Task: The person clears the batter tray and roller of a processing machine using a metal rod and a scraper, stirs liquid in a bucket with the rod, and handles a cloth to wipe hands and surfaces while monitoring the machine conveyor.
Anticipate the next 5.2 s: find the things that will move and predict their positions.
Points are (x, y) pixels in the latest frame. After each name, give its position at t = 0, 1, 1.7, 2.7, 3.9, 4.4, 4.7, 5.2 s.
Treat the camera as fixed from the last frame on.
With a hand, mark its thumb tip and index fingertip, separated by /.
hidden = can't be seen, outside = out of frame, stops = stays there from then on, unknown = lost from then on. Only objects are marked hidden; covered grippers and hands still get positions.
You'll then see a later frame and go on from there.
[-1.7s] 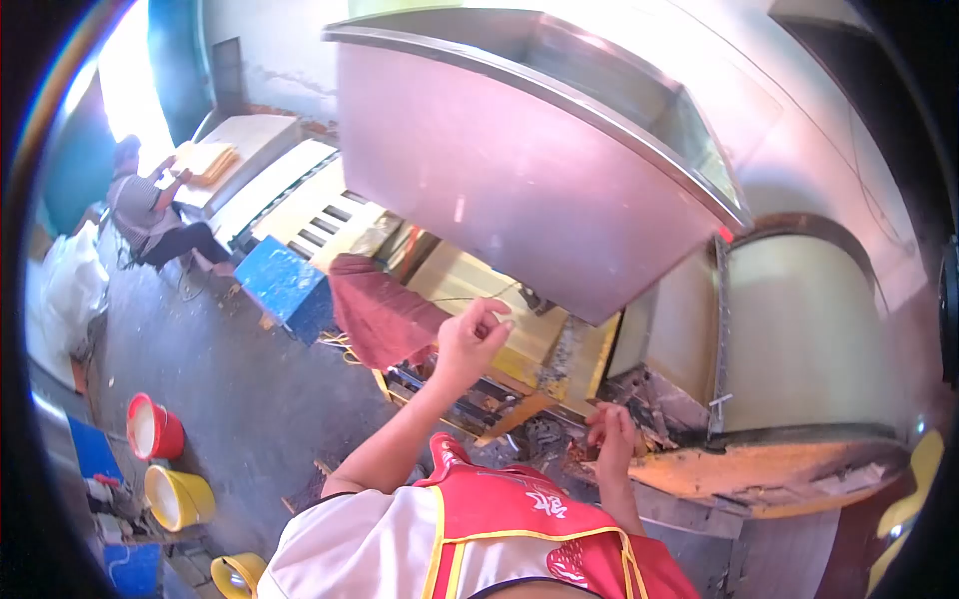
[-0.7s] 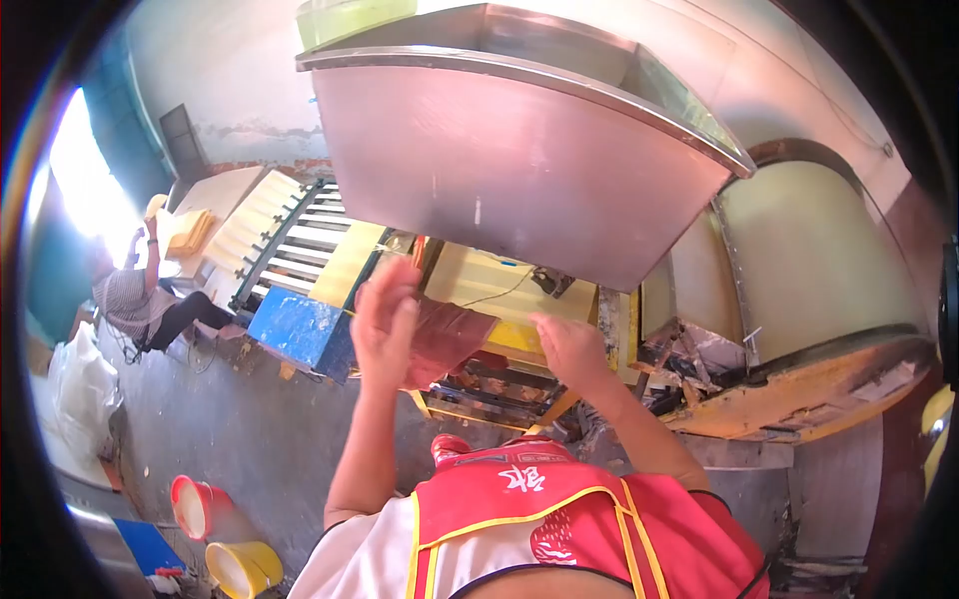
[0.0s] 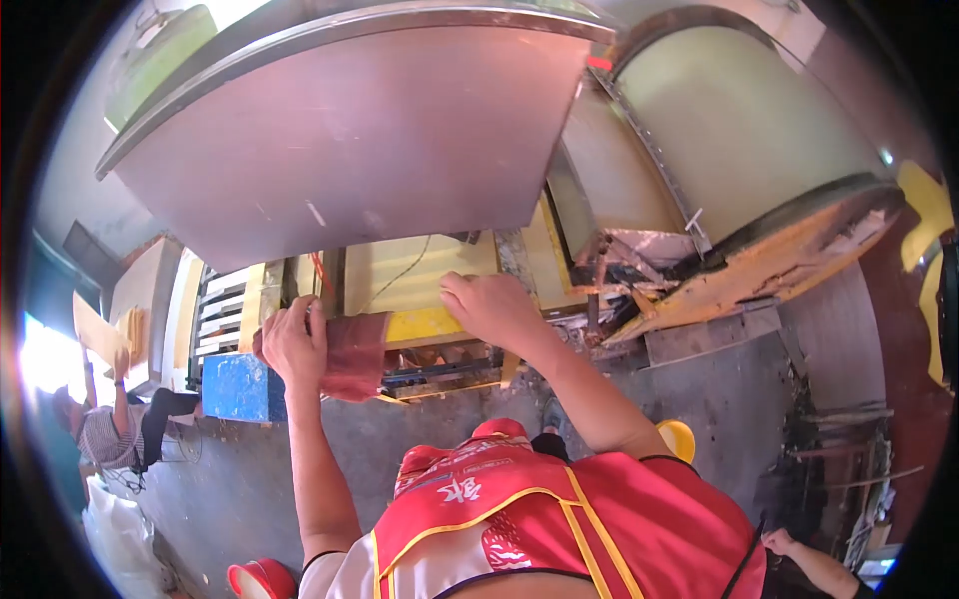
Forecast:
left hand: (315, 302)/(312, 301) (311, 307)/(310, 311) (309, 310)/(308, 310) (311, 307)/(313, 308) (307, 314)/(306, 310) (305, 324)/(300, 304) (301, 323)/(303, 306) (306, 310)/(302, 296)

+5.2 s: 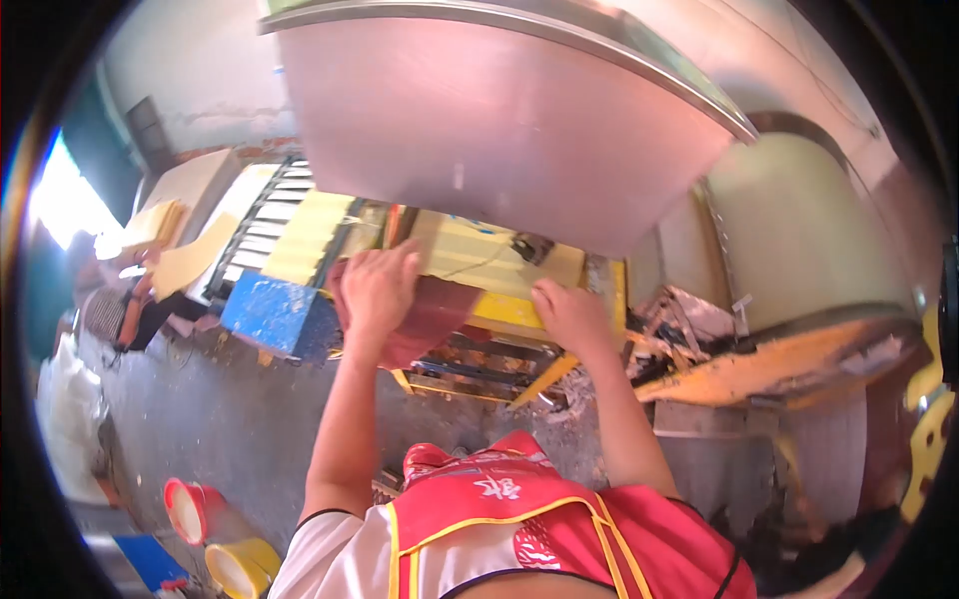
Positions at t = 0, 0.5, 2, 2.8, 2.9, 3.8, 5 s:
long thin hooked metal rod: hidden hidden hidden (536, 414) (539, 439) (690, 406) (723, 225)
left hand: (411, 257)/(410, 243) (406, 256)/(414, 240) (401, 269)/(413, 257) (403, 267)/(411, 256) (405, 267)/(412, 258) (400, 270)/(413, 254) (560, 296)/(561, 282)
right hand: (537, 293)/(543, 293) (539, 294)/(547, 295) (640, 362)/(642, 351) (516, 375)/(516, 372) (519, 380)/(518, 380) (683, 406)/(677, 406) (726, 236)/(729, 235)

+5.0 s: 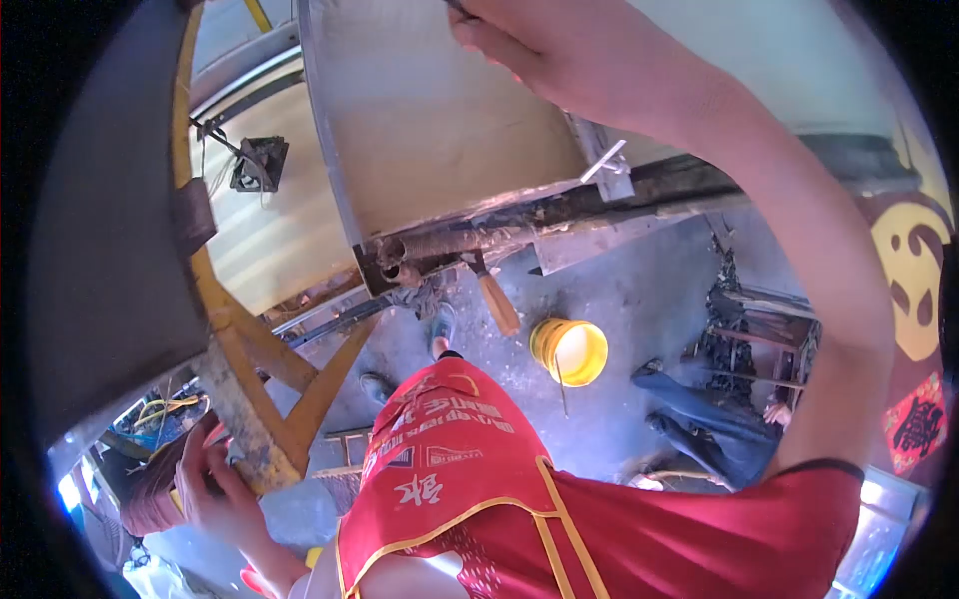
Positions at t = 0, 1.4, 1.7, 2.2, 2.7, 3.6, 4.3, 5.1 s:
long thin hooked metal rod: (454, 6) (434, 70) (440, 53) (442, 22) (440, 74) (488, 27) (495, 34) outside
scraper with wooden handle: (489, 285) (489, 285) (489, 285) (489, 285) (489, 285) (485, 293) (489, 137) (575, 154)
left hand: (209, 450)/(195, 423) (198, 487)/(184, 468) (198, 486)/(184, 467) (195, 472)/(178, 452) (210, 511)/(199, 496) (499, 334)/(493, 299) (466, 195)/(477, 171) (561, 132)/(565, 133)
right hand: (478, 35)/(494, 25) (454, 108)/(469, 98) (444, 83)/(460, 78) (427, 60)/(451, 66) (453, 106)/(471, 100) (474, 87)/(503, 88) (500, 104)/(521, 101) (515, 94)/(539, 96)

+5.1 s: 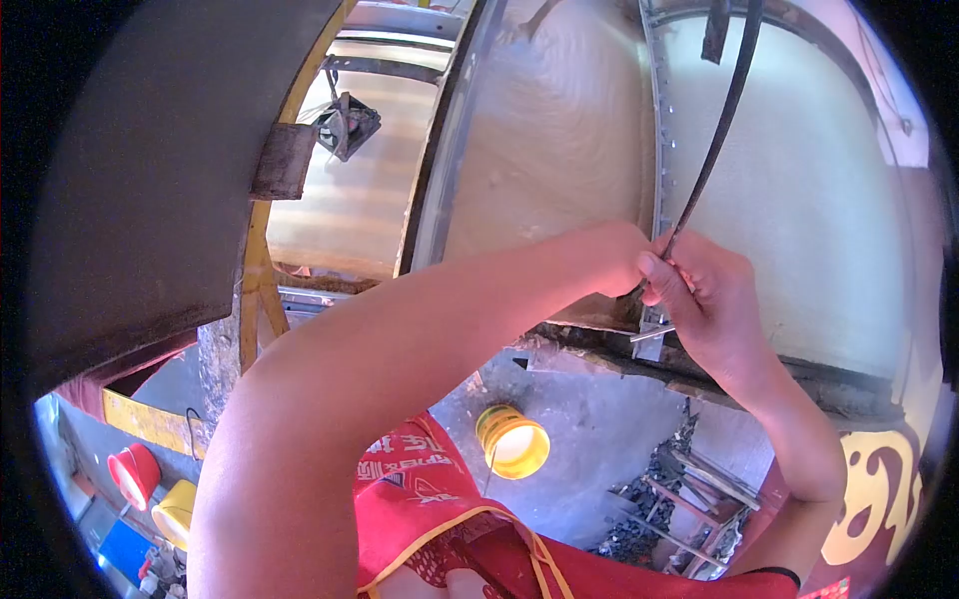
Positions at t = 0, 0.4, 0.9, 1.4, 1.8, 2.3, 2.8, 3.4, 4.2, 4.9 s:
long thin hooked metal rod: (710, 157) (729, 167) (756, 156) (822, 150) hidden hidden outside outside outside outside
scraper with wooden handle: (629, 299) (625, 298) (624, 291) (616, 261) (616, 251) (599, 260) (600, 264) (544, 262) (589, 410) (511, 441)
left hand: (632, 280)/(634, 282) (612, 283)/(614, 285) (618, 261)/(623, 272) (604, 247)/(595, 252) (589, 240)/(600, 233) (561, 267)/(575, 246) (555, 296)/(556, 261) (500, 292)/(524, 261) (522, 439)/(565, 432) (443, 507)/(464, 469)
right hand: (645, 262)/(658, 271) (651, 264)/(672, 279) (667, 253)/(678, 267) (690, 243)/(698, 262) (790, 319)/(779, 314) (785, 518)/(772, 496) outside outside outside (591, 597)/(591, 589)

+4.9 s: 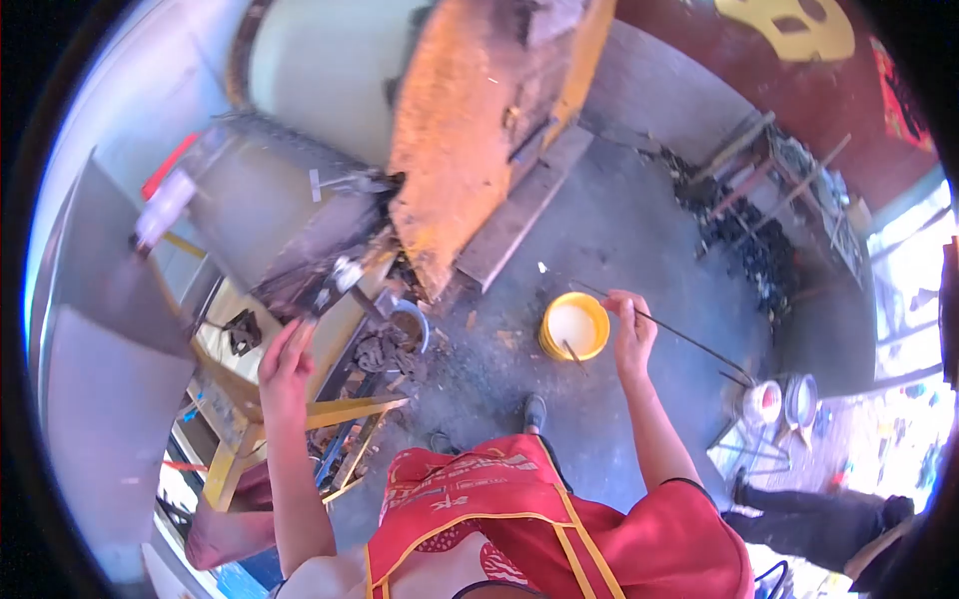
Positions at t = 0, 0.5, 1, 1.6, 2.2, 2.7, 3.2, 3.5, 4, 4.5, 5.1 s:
long thin hooked metal rod: (668, 329) (619, 312) (608, 320) (602, 327) (623, 329) (616, 321) (583, 306) (609, 292) (411, 283) (261, 342) (230, 420)
scraper with wooden handle: (327, 294) (393, 330) (417, 312) (383, 292) (330, 260) (262, 335) (254, 344) (269, 347) (207, 372) (210, 385) (248, 388)
left hand: (295, 341)/(296, 320) (383, 348)/(374, 338) (409, 328)/(399, 319) (275, 260)/(279, 226) (320, 300)/(323, 268) (253, 383)/(250, 359) (258, 385)/(251, 376) (267, 379)/(263, 361) (248, 414)/(242, 401) (233, 415)/(233, 402) (248, 403)/(267, 412)
right hand: (627, 299)/(614, 296) (614, 305)/(610, 310) (615, 321)/(611, 322) (612, 324)/(607, 328) (635, 326)/(629, 334) (626, 307)/(623, 311) (596, 292)/(594, 302) (626, 272)/(614, 288) (625, 318)/(567, 308) (348, 417)/(331, 391) (300, 487)/(281, 480)

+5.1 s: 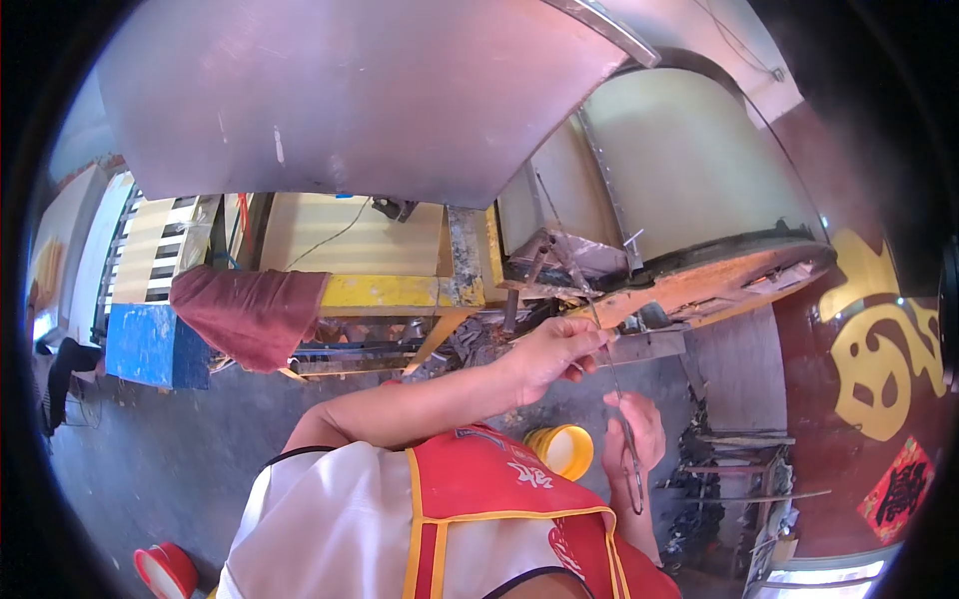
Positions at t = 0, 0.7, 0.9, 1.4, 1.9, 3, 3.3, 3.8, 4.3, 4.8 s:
long thin hooked metal rod: (599, 326) (612, 362) (623, 418) (535, 380) (513, 354) hidden hidden hidden hidden hidden
scraper with wooden handle: (625, 328) (645, 389) (648, 412) (525, 411) (461, 407) (518, 388) (513, 407) (538, 397) (522, 329) (468, 254)
long flat stick: hidden hidden hidden hidden hidden (557, 473) (537, 473) (549, 467) (570, 466) (618, 348)
left hand: (602, 330)/(602, 348) (624, 399)/(619, 411) (623, 415)/(621, 428) (509, 407)/(513, 417) (441, 416)/(447, 425) (507, 421)/(505, 401) (511, 441)/(506, 434) (539, 429)/(531, 428) (525, 357)/(513, 349) (429, 283)/(437, 261)
right hand: (616, 420)/(619, 406) (629, 467)/(625, 444) (643, 472)/(640, 458) (557, 365)/(555, 365) (516, 310)/(521, 315) (558, 479)/(556, 482) (538, 484)/(539, 488) (557, 485)/(559, 480) (564, 501)/(568, 496) (618, 428)/(628, 407)

